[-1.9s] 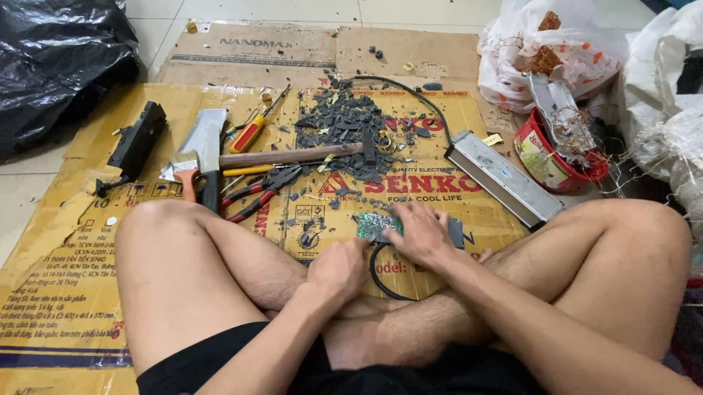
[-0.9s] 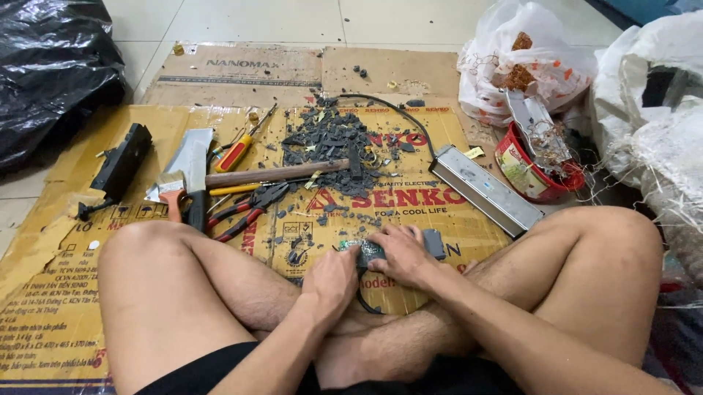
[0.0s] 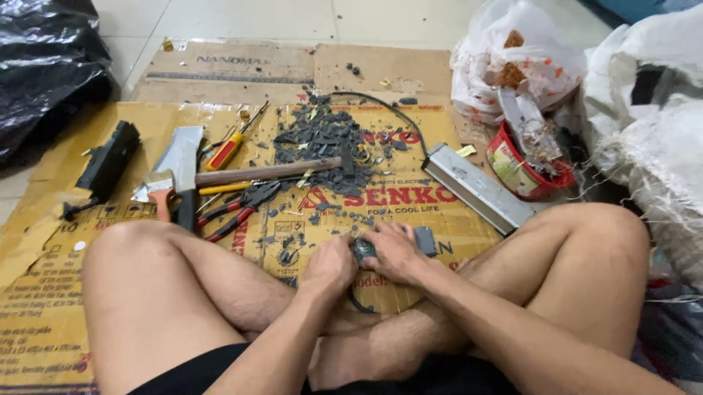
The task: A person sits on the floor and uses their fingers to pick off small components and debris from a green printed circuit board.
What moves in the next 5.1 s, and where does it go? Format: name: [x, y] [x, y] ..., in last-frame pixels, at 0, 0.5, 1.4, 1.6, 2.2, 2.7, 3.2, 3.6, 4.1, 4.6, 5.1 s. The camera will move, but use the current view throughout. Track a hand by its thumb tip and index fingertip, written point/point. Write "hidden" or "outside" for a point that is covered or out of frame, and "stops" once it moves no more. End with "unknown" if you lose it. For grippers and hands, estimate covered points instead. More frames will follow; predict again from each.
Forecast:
left hand: [345, 251]/[354, 250] [345, 263]/[356, 249] [355, 249]/[362, 245] [355, 262]/[358, 244] [353, 257]/[361, 242] [350, 252]/[358, 248] [354, 257]/[363, 251] [361, 261]/[365, 258] [359, 258]/[361, 254] [357, 254]/[363, 249] [366, 268]/[360, 252]
right hand: [362, 262]/[361, 242] [363, 258]/[363, 237] [363, 257]/[370, 236] [369, 262]/[374, 236] [371, 255]/[379, 236] [368, 257]/[378, 237] [367, 256]/[378, 237] [369, 257]/[378, 237] [367, 255]/[379, 238] [372, 255]/[382, 240] [376, 258]/[378, 233]

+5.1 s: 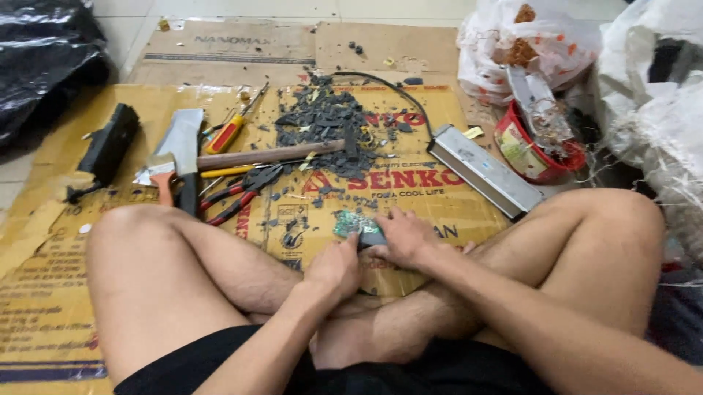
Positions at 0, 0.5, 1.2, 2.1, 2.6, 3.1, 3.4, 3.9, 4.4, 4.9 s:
green circuit board with gray coating and black cable: [382, 233] [386, 237] [389, 236] [389, 233] [388, 232] [386, 223] [393, 226] [393, 221] [389, 230] [389, 229]
left hand: [365, 260]/[359, 244] [337, 266]/[340, 269] [349, 266]/[352, 262] [344, 260]/[347, 248] [344, 249]/[351, 247] [342, 253]/[348, 236] [339, 252]/[341, 236] [333, 245]/[341, 228] [342, 263]/[342, 245] [342, 257]/[352, 259]
right hand: [375, 250]/[377, 225] [362, 246]/[368, 221] [365, 248]/[365, 225] [366, 245]/[364, 221] [366, 243]/[365, 217] [375, 245]/[367, 222] [357, 274]/[355, 259] [389, 249]/[356, 241] [385, 254]/[381, 217] [363, 243]/[370, 221]

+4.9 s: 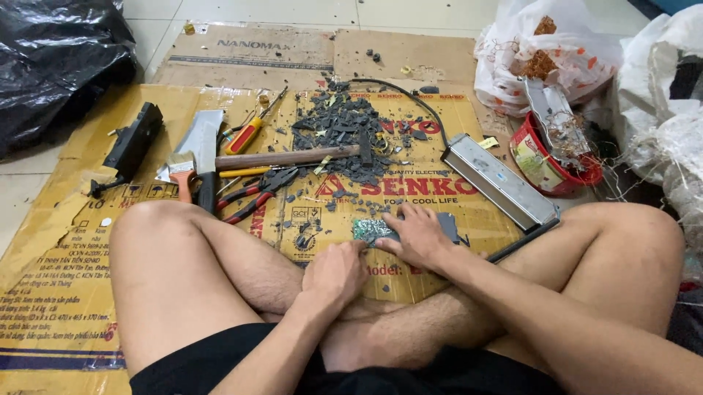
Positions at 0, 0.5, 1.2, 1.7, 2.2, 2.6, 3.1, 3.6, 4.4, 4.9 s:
left hand: [357, 254]/[366, 256] [346, 265]/[353, 257] [358, 261]/[365, 250] [358, 263]/[370, 258] [363, 252]/[369, 249] [357, 259]/[361, 265] [359, 260]/[368, 253] [354, 251]/[353, 257] [362, 251]/[368, 246] [365, 249]/[373, 253]

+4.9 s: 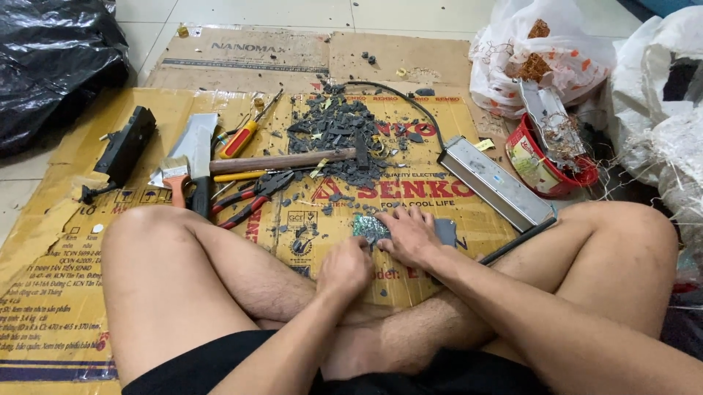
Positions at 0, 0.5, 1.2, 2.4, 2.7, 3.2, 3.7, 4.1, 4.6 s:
left hand: [363, 252]/[370, 255] [349, 217]/[354, 232] [355, 262]/[363, 257] [365, 239]/[366, 233] [361, 256]/[370, 243] [360, 255]/[368, 256] [355, 253]/[356, 237] [349, 239]/[355, 239] [357, 240]/[362, 238]

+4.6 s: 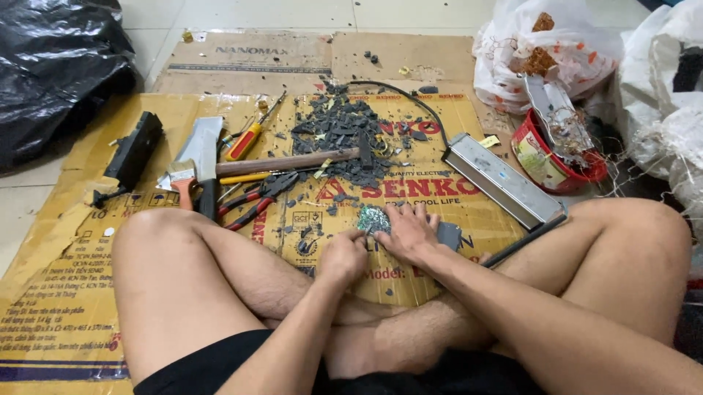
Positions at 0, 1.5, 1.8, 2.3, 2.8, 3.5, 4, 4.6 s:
left hand: [360, 240]/[366, 238] [358, 238]/[368, 230] [364, 243]/[375, 231] [356, 240]/[365, 230] [359, 234]/[369, 225] [373, 237]/[377, 233] [381, 237]/[376, 230] [349, 247]/[357, 246]

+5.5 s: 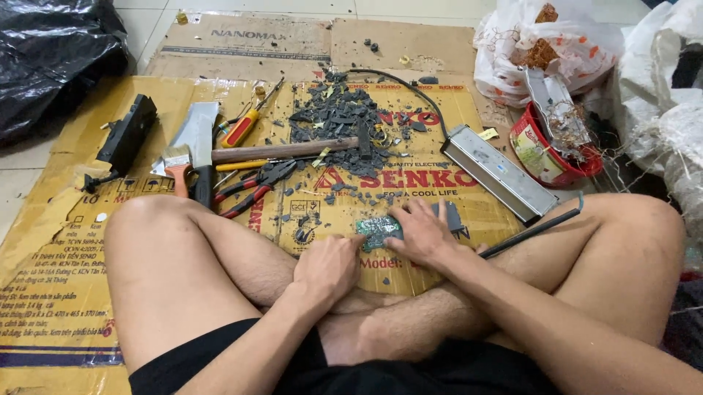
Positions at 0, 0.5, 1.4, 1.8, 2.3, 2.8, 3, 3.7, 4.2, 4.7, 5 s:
left hand: [347, 252]/[365, 242] [353, 255]/[371, 254] [361, 258]/[376, 246] [365, 255]/[374, 248] [370, 251]/[383, 243] [368, 255]/[381, 242] [371, 243]/[382, 238] [379, 242]/[382, 235] [379, 242]/[382, 236] [379, 241]/[380, 233] [370, 242]/[377, 230]

